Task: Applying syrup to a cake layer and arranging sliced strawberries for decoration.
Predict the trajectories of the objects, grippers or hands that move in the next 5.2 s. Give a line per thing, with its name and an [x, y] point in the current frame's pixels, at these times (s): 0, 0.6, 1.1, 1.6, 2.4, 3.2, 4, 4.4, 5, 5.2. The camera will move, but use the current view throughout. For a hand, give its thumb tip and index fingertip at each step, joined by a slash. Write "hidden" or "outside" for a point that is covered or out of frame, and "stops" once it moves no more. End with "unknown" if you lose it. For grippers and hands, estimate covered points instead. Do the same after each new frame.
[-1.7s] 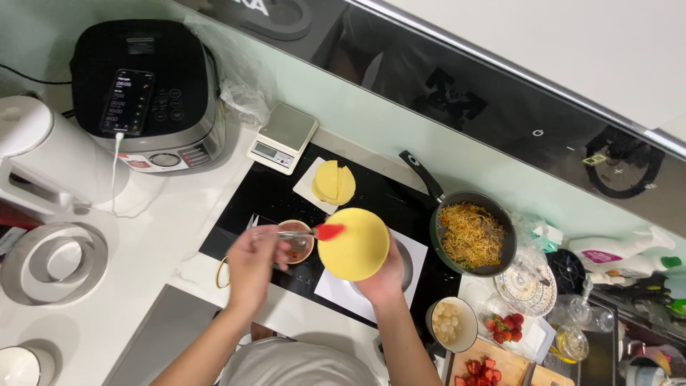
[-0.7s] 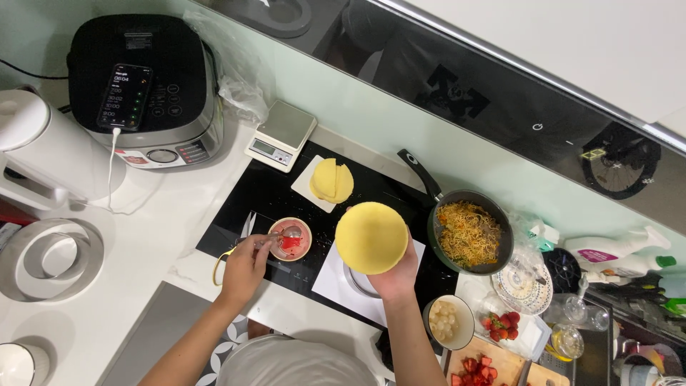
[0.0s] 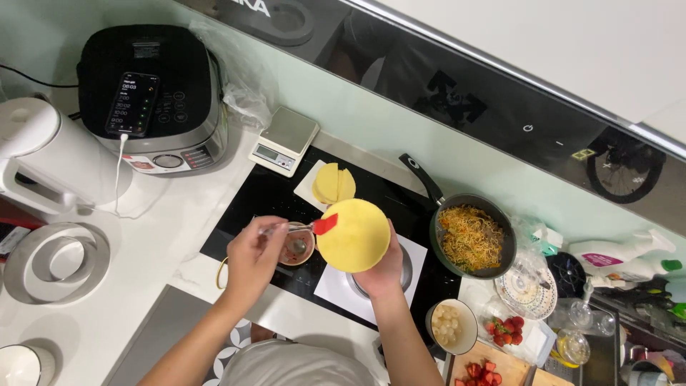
round yellow sponge cake layer: [354, 236] [363, 236] [362, 236] [346, 242] [378, 233] [352, 239] [373, 232] [369, 234] [356, 236] [349, 231]
red silicone pastry brush with clear handle: [300, 228] [270, 244] [272, 246] [292, 223] [270, 245] [284, 237] [269, 242] [269, 245] [291, 235] [297, 237]
left hand: [282, 229]/[282, 224] [266, 243]/[264, 241] [265, 245]/[263, 244] [274, 223]/[277, 222] [267, 243]/[263, 241] [253, 233]/[260, 238] [263, 234]/[263, 235] [267, 245]/[264, 240] [260, 229]/[267, 235] [275, 226]/[281, 229]
right hand: [384, 220]/[356, 208] [396, 224]/[374, 213] [394, 225]/[373, 213] [380, 224]/[352, 216] [413, 225]/[392, 214] [386, 226]/[359, 213] [399, 220]/[368, 202] [397, 222]/[361, 208] [388, 223]/[359, 209] [383, 219]/[348, 205]

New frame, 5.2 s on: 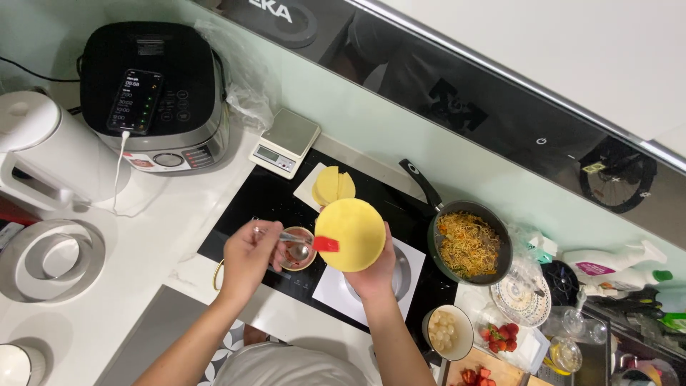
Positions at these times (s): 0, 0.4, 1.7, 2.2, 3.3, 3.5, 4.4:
round yellow sponge cake layer: [350, 235] [352, 231] [351, 247] [346, 244] [362, 242] [353, 238] [379, 243]
red silicone pastry brush with clear handle: [298, 239] [288, 234] [297, 234] [316, 249] [277, 249] [300, 243] [277, 257]
left hand: [277, 227]/[282, 230] [268, 229]/[273, 229] [272, 228]/[275, 232] [291, 238]/[294, 238] [258, 240]/[261, 247] [271, 230]/[275, 235] [273, 250]/[270, 248]
right hand: [384, 223]/[349, 209] [384, 225]/[362, 210] [389, 234]/[359, 224] [383, 229]/[352, 220] [394, 237]/[381, 226] [388, 231]/[368, 219] [409, 226]/[375, 207]

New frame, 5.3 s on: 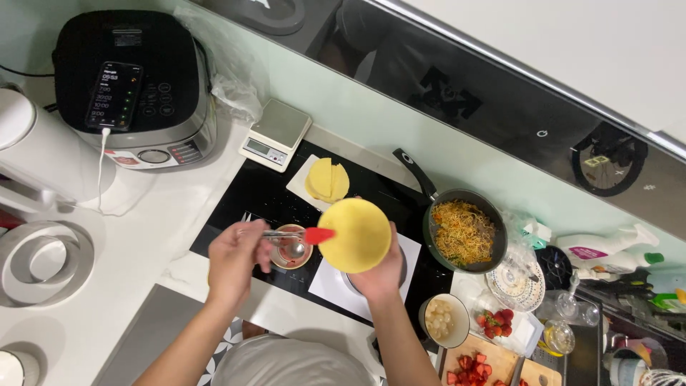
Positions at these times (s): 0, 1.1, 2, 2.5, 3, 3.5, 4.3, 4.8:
round yellow sponge cake layer: [355, 236] [371, 240] [352, 242] [325, 249] [403, 232] [388, 260] [346, 224] [354, 221]
red silicone pastry brush with clear handle: [292, 235] [275, 253] [288, 230] [322, 238] [267, 246] [271, 246] [314, 238] [291, 234]
left hand: [261, 227]/[268, 230] [268, 245]/[267, 246] [258, 225]/[264, 229] [298, 223]/[302, 226] [257, 236]/[258, 237] [268, 245]/[265, 241] [279, 226]/[286, 230] [273, 224]/[275, 227]
right hand: [390, 223]/[361, 203] [406, 215]/[364, 197] [376, 222]/[346, 205] [344, 221]/[316, 209] [427, 215]/[382, 198] [412, 233]/[374, 225] [380, 209]/[345, 189] [389, 207]/[353, 184]

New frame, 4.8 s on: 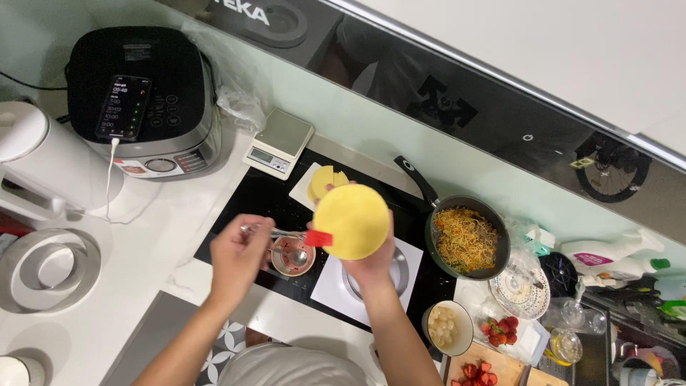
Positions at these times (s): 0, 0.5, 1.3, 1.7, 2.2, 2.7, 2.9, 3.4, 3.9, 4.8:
round yellow sponge cake layer: [352, 222] [377, 237] [356, 236] [355, 234] [386, 242] [370, 246] [361, 242] [326, 250] [366, 240] [364, 248]
red silicone pastry brush with clear handle: [289, 235] [274, 245] [298, 242] [298, 235] [276, 247] [274, 256] [285, 236] [316, 232] [273, 254] [283, 242]
left hand: [271, 225]/[273, 228] [270, 245]/[267, 240] [270, 232]/[275, 232] [271, 226]/[274, 226] [270, 248]/[268, 243] [261, 250]/[263, 254] [253, 232]/[261, 240] [300, 228]/[302, 228] [266, 245]/[266, 246] [254, 240]/[260, 245]
right hand: [387, 207]/[351, 185] [404, 224]/[370, 201] [384, 218]/[346, 201] [385, 215]/[346, 199] [410, 228]/[376, 210] [400, 226]/[364, 212] [392, 220]/[356, 205] [352, 222]/[321, 212] [396, 223]/[364, 204] [393, 223]/[356, 209]

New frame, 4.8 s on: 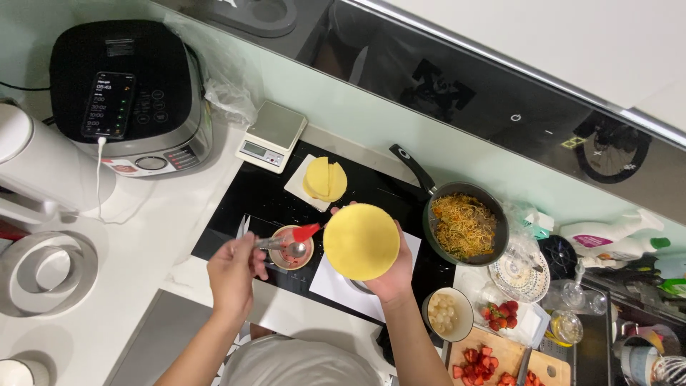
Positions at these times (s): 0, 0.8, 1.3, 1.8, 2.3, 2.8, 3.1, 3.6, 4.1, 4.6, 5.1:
round yellow sponge cake layer: [361, 242] [347, 252] [340, 247] [346, 248] [343, 256] [352, 257] [374, 242] [380, 257] stops
red silicone pastry brush with clear handle: [282, 239] [269, 261] hidden hidden hidden hidden [300, 244] stops
left hand: [252, 238]/[259, 243] [270, 255]/[262, 246] [311, 251]/[315, 237] [322, 250]/[324, 241] [332, 257]/[330, 247] [348, 241]/[345, 231] [362, 230]/[360, 221] [365, 253]/[365, 232] [350, 258]/[360, 246] [371, 251]/[379, 235] [368, 250]/[373, 233]
right hand: [389, 217]/[352, 204] [383, 227]/[350, 222] [361, 249]/[353, 229] [368, 247]/[360, 233] [362, 254]/[362, 240] [377, 251]/[376, 233] [392, 250]/[394, 237] [390, 255]/[397, 235] [389, 264]/[392, 243] [390, 265]/[388, 244] [393, 268]/[394, 247]

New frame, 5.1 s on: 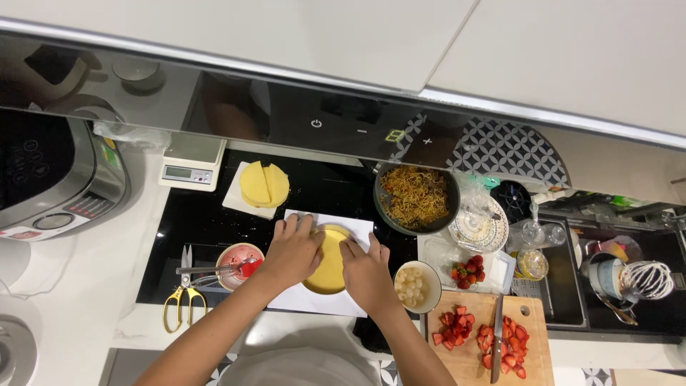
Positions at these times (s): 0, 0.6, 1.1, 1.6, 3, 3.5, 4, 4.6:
left hand: [319, 253]/[320, 235] [308, 263]/[296, 254] [285, 272]/[294, 264] [290, 283]/[300, 275] [254, 192]/[245, 193] [262, 192]/[248, 191] [263, 190]/[245, 184] [323, 281]/[310, 277]
right hand: [348, 264]/[343, 242] [335, 281]/[348, 259] [343, 309]/[351, 274] [343, 313]/[343, 287] [335, 276]/[338, 248] [350, 273]/[353, 249] [367, 286]/[372, 262] [368, 345]/[372, 314]

